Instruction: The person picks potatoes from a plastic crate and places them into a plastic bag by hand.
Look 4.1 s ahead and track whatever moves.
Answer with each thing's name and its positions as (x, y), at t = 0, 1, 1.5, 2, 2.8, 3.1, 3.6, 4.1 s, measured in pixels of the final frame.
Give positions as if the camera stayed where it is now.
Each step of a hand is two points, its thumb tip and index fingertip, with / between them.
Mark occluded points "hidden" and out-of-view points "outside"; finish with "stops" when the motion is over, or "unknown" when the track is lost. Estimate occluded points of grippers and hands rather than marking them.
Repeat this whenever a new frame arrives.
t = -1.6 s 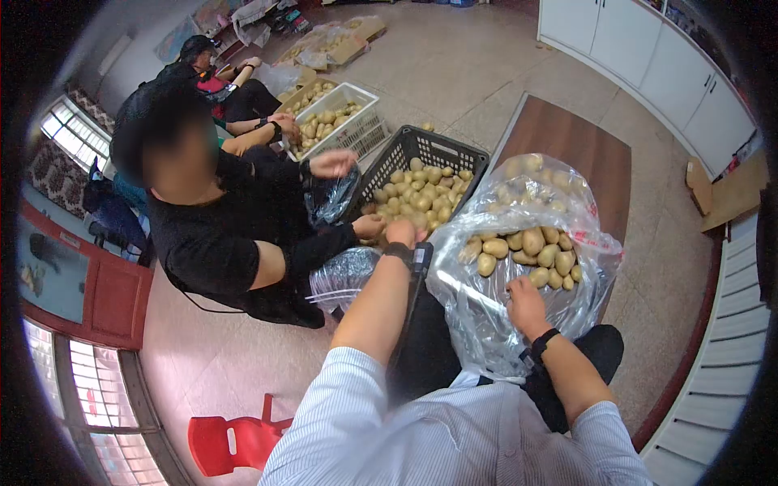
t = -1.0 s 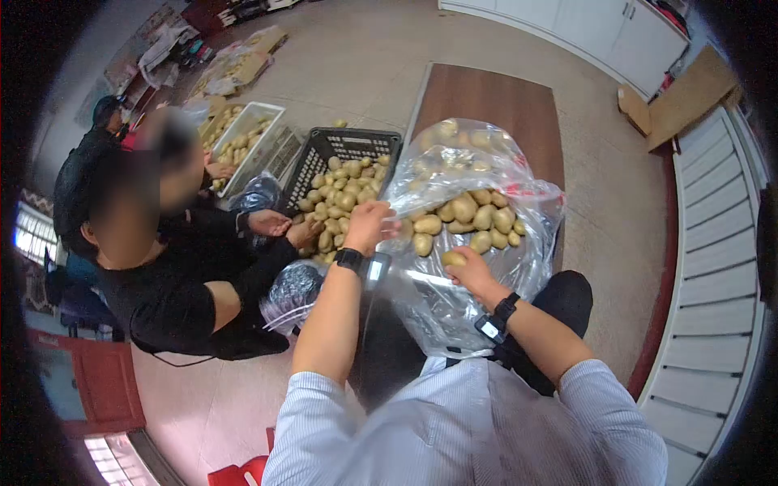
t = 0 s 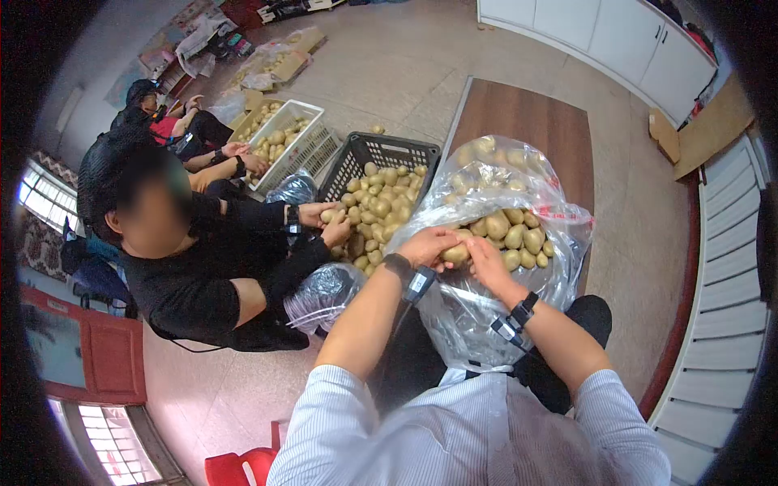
yellow potato: (456, 253) (382, 215) hidden hidden hidden hidden hidden hidden
yellow potato: hidden (480, 229) (480, 229) (480, 229) (482, 242) (473, 242) (452, 251) (437, 234)
left hand: (461, 242)/(462, 243) (396, 226)/(381, 210) (377, 225)/(370, 219) (384, 234)/(376, 231) (402, 213)/(403, 209) (418, 214)/(421, 215) (455, 235)/(455, 240) (439, 222)/(443, 227)
right hand: (468, 244)/(466, 242) (490, 242)/(488, 221) (490, 242)/(485, 227) (490, 250)/(483, 236) (489, 256)/(487, 235) (478, 244)/(478, 232) (463, 231)/(451, 247) (464, 245)/(457, 260)

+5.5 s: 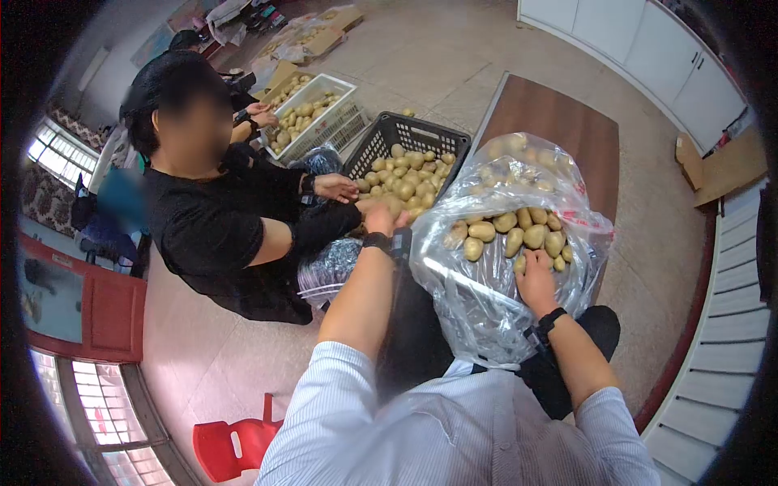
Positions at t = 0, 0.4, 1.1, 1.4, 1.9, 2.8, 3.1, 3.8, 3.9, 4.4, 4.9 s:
yellow potato: (520, 264) (520, 270) (514, 272) (499, 250) (480, 243) (426, 201) (403, 202) (395, 209) (395, 209) hidden hidden
yellow potato: hidden hidden hidden hidden hidden hidden hidden (520, 257) (521, 258) (518, 266) (517, 279)
left hand: (397, 214)/(387, 207) (399, 215)/(388, 211) (401, 196)/(403, 196) (451, 201)/(450, 203) (485, 224)/(487, 231) (414, 189)/(426, 193) (393, 192)/(404, 197) (391, 202)/(393, 206) (390, 204)/(390, 207) (394, 213)/(387, 212) (420, 196)/(425, 196)
right hand: (522, 274)/(528, 254) (520, 278)/(528, 260) (508, 282)/(515, 263) (493, 260)/(501, 244) (487, 230)/(479, 242) (527, 252)/(535, 230) (529, 252)/(529, 237) (527, 266)/(525, 253) (527, 267)/(525, 255) (521, 278)/(522, 262) (516, 287)/(520, 271)

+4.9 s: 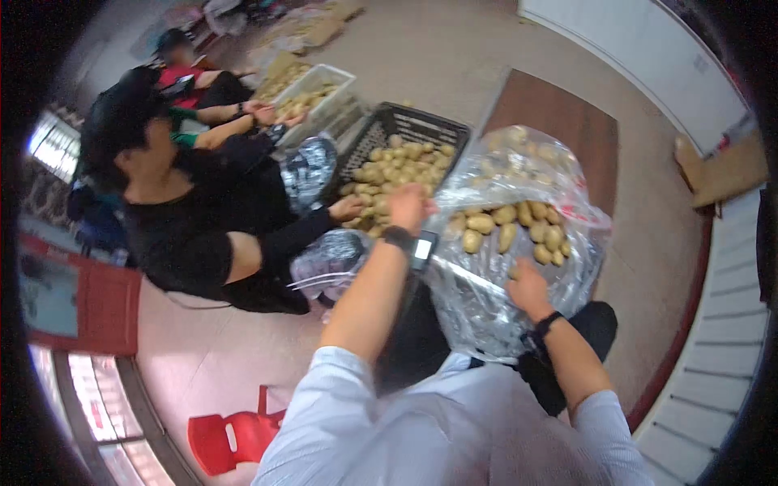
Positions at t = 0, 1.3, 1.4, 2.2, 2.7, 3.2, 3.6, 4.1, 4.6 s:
yellow potato: (515, 272) (464, 212) (456, 209) (400, 196) hidden hidden hidden hidden hidden
yellow potato: hidden hidden hidden hidden hidden (535, 254) (539, 256) (541, 257) (515, 245)
left hand: (419, 186)/(423, 186) (463, 201)/(466, 204) (458, 198)/(461, 200) (395, 189)/(401, 194) (395, 196)/(398, 198) (387, 209)/(381, 212) (395, 187)/(396, 187) (440, 190)/(441, 189) (455, 198)/(456, 203)
right hand: (514, 281)/(518, 264) (500, 238)/(504, 226) (510, 242)/(516, 229) (548, 249)/(557, 228) (535, 261)/(539, 244) (529, 270)/(544, 248) (534, 274)/(551, 256) (538, 268)/(549, 254) (510, 247)/(514, 238)

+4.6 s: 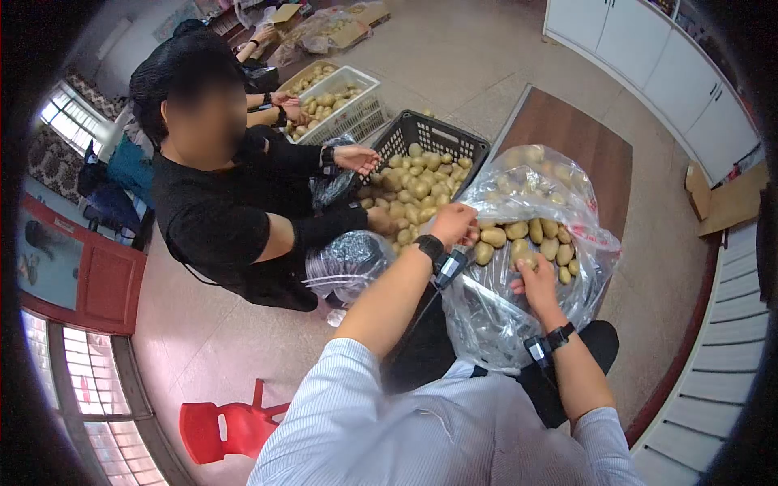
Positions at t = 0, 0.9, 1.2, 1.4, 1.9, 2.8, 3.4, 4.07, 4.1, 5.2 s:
yellow potato: (525, 260) (468, 218) (456, 208) (442, 202) hidden hidden hidden hidden hidden hidden
yellow potato: hidden (549, 271) hidden hidden hidden (528, 277) (512, 267) (485, 230) (482, 225) hidden
left hand: (472, 210)/(473, 215) (469, 201)/(472, 210) (450, 191)/(459, 201) (431, 189)/(441, 193) (406, 197)/(411, 196) (406, 212)/(406, 212) (453, 198)/(454, 202) (487, 219)/(486, 224) (483, 213)/(483, 219) (444, 206)/(434, 208)
right hand: (521, 262)/(525, 254) (515, 269)/(520, 258) (540, 274)/(545, 258) (543, 274)/(549, 261) (539, 284)/(541, 268) (535, 275)/(529, 267) (514, 265)/(507, 268) (510, 247)/(504, 250) (512, 249)/(506, 252) (501, 310)/(517, 317)

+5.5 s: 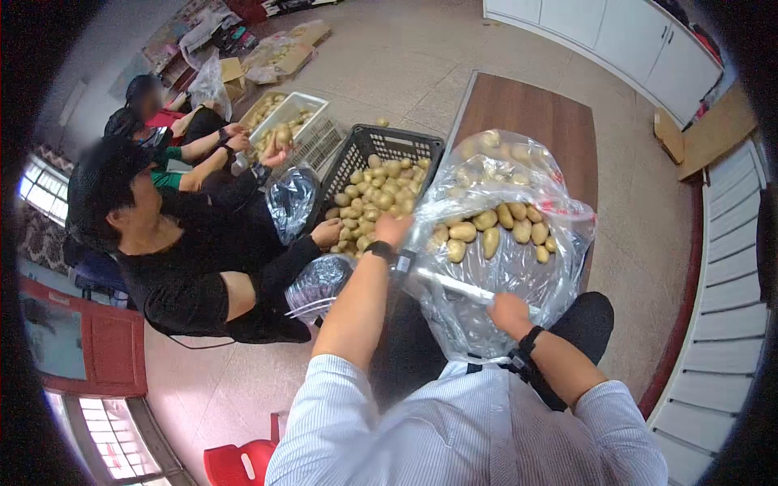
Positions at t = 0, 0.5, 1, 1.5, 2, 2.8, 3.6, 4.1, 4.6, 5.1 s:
left hand: (412, 218)/(396, 218) (412, 221)/(398, 222) (417, 220)/(405, 220) (427, 208)/(421, 209) (453, 226)/(449, 212) (414, 196)/(410, 196) (567, 268)/(564, 264) (559, 276)/(553, 270) (552, 270)/(552, 274) (449, 184)/(455, 187)
right hand: (487, 310)/(498, 307) (497, 290)/(503, 295) (480, 301)/(490, 305) (486, 288)/(496, 291) (520, 191)/(526, 172) (541, 172)/(545, 154) (547, 181)/(548, 173) (539, 188)/(546, 167) (524, 191)/(528, 176) (473, 279)/(467, 273)

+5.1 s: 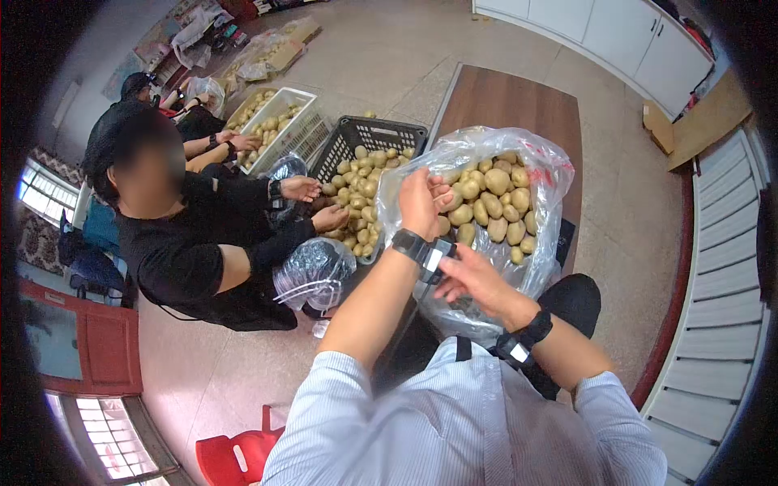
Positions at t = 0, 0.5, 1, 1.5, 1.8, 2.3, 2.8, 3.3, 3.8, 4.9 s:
left hand: (424, 169)/(431, 172) (433, 176)/(428, 168) (438, 171)/(437, 169) (390, 173)/(398, 175) (393, 180)/(403, 183) (395, 180)/(403, 186) (409, 181)/(414, 187) (415, 185)/(418, 190) (433, 189)/(432, 194) (448, 199)/(445, 207)
right hand: (445, 257)/(441, 254) (424, 257)/(427, 257) (423, 265)/(427, 255) (495, 243)/(502, 229) (514, 221)/(526, 209) (511, 225)/(531, 208) (508, 233)/(525, 212) (508, 246)/(522, 226) (506, 250)/(517, 234) (505, 240)/(516, 223)

